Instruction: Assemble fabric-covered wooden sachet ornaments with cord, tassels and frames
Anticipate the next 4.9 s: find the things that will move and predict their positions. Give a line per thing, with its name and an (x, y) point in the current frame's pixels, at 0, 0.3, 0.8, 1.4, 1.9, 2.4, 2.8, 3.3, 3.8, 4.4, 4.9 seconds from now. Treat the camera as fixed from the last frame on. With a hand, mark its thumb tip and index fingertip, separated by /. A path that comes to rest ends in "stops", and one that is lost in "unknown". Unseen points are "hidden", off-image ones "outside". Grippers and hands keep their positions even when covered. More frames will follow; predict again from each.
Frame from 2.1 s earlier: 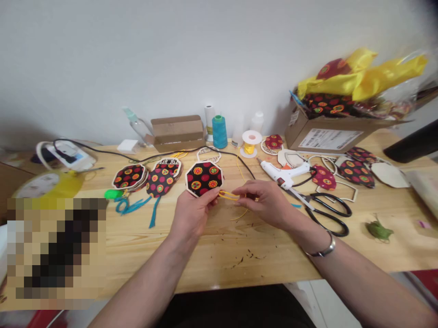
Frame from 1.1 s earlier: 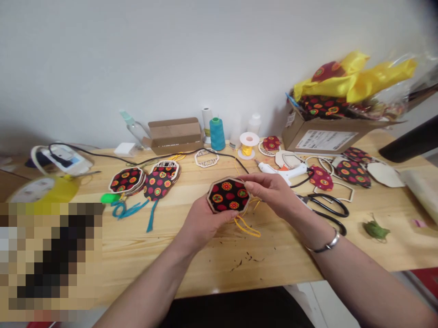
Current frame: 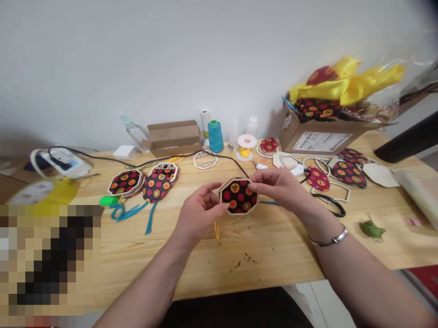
black patterned octagonal sachet with wooden frame and yellow loop: (239, 196) (238, 200) (235, 188) (227, 181) (223, 184) (234, 198) stops
left hand: (230, 203)/(223, 185) (226, 198)/(218, 182) (186, 177)/(212, 179) (231, 197)/(229, 188) (225, 195)/(224, 191) (231, 206)/(233, 203) (232, 205)/(233, 201) (226, 195)/(206, 169) (224, 192)/(220, 180) (223, 192)/(219, 177) (233, 205)/(235, 187)
right hand: (248, 186)/(248, 188) (248, 195)/(253, 196) (247, 186)/(253, 188) (237, 182)/(243, 192) (231, 189)/(240, 197) (243, 180)/(242, 188) (241, 183)/(245, 188) (242, 179)/(245, 186) (240, 183)/(242, 190) (242, 182)/(245, 189) (242, 180)/(246, 187)

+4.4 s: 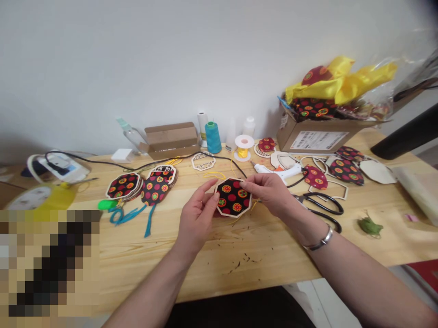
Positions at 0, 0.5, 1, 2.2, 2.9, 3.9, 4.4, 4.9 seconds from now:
black patterned octagonal sachet with wooden frame and yellow loop: (233, 198) (234, 197) (235, 198) (223, 192) (215, 182) stops
teal tassel on a yellow cord: hidden hidden hidden hidden (263, 230) (260, 204) (263, 205) hidden
left hand: (221, 194)/(217, 179) (231, 206)/(233, 188) (224, 199)/(233, 192) (218, 195)/(224, 183) (210, 185)/(215, 175) stops
right hand: (239, 183)/(243, 189) (239, 181)/(244, 188) (240, 182)/(244, 189) (260, 197)/(255, 199) (262, 199)/(267, 201) (245, 181)/(241, 172) (242, 184)/(242, 187) (239, 185)/(245, 196)

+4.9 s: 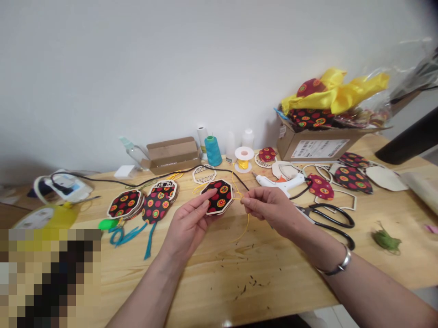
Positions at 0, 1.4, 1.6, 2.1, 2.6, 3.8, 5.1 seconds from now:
black patterned octagonal sachet with wooden frame and yellow loop: (217, 198) (215, 196) (216, 196) (218, 199) (220, 208) stops
teal tassel on a yellow cord: hidden hidden hidden hidden (240, 224) (218, 240) (221, 225)
left hand: (212, 201)/(216, 190) (207, 200)/(213, 188) (208, 199)/(214, 188) (219, 204)/(220, 191) (229, 214)/(235, 207) (229, 215)/(235, 204) (226, 211)/(227, 211)
right hand: (241, 200)/(248, 212) (242, 201)/(240, 212) (242, 203)/(240, 216) (240, 198)/(239, 207) (225, 207)/(223, 208) (229, 208)/(224, 210) (257, 185)/(251, 176)

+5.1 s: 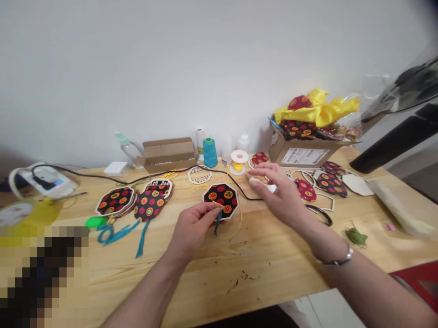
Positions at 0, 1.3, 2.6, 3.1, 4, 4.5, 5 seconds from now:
teal tassel on a yellow cord: (218, 222) (216, 225) (224, 238) (225, 237) (219, 235) (213, 229) (213, 229)
white hot glue gun: (268, 188) (292, 149) (248, 212) (250, 203) (265, 189) (267, 214) (258, 222)
left hand: (223, 209)/(223, 209) (223, 206)/(222, 207) (235, 222)/(237, 225) (233, 220)/(234, 223) (228, 214)/(227, 212) (218, 205)/(218, 203) (219, 205)/(219, 203)
right hand: (253, 185)/(247, 177) (271, 164)/(272, 156) (236, 221)/(243, 224) (239, 215)/(243, 217) (242, 202)/(248, 197) (251, 227)/(262, 223) (246, 235)/(261, 229)

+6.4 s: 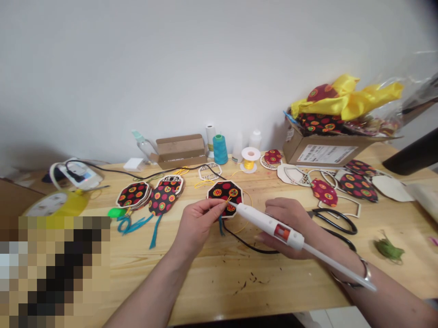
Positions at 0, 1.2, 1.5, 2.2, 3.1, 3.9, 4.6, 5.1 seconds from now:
black patterned octagonal sachet with wooden frame and yellow loop: (224, 199) (224, 199) (224, 199) (248, 233) (248, 230) (249, 187) (242, 190) (241, 192)
teal tassel on a yellow cord: (221, 226) (221, 228) (222, 231) (227, 252) (224, 251) (229, 246) (223, 251) (223, 249)
white hot glue gun: (268, 224) (271, 195) (274, 220) stops
left hand: (227, 204)/(228, 201) (228, 208)/(227, 203) (230, 211)/(230, 207) (245, 238)/(247, 238) (242, 233)/(244, 231) (237, 219)/(241, 223) (233, 218)/(234, 229) (231, 217)/(234, 228)
right hand: (254, 237)/(273, 233) (282, 203)/(278, 196) (272, 194)/(263, 187) (247, 206)/(252, 217) (243, 210)/(250, 219) (252, 177)/(249, 177) (245, 182)/(244, 181) (245, 182)/(245, 184)

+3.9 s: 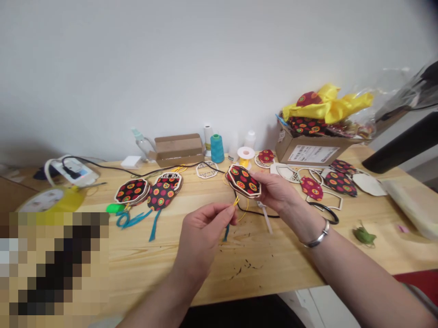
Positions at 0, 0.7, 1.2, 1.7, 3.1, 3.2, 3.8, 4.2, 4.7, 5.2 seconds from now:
black patterned octagonal sachet with wooden frame and yellow loop: (244, 181) (238, 184) (237, 186) stops
teal tassel on a yellow cord: (227, 231) (221, 235) (221, 234) (220, 234) (214, 245) (217, 226) (212, 241) (214, 239) (215, 240) (217, 234)
left hand: (233, 208)/(237, 212) (230, 206)/(231, 217) (228, 206)/(231, 216) (228, 205)/(229, 217) (227, 201)/(231, 219) (223, 199)/(231, 217) (228, 206)/(230, 215) (230, 206)/(233, 210) (231, 206)/(232, 212) (229, 202)/(231, 206)
right hand: (247, 173)/(244, 173) (241, 177)/(239, 177) (240, 177)/(240, 179) (242, 177)/(241, 181) (245, 177)/(248, 188) stops

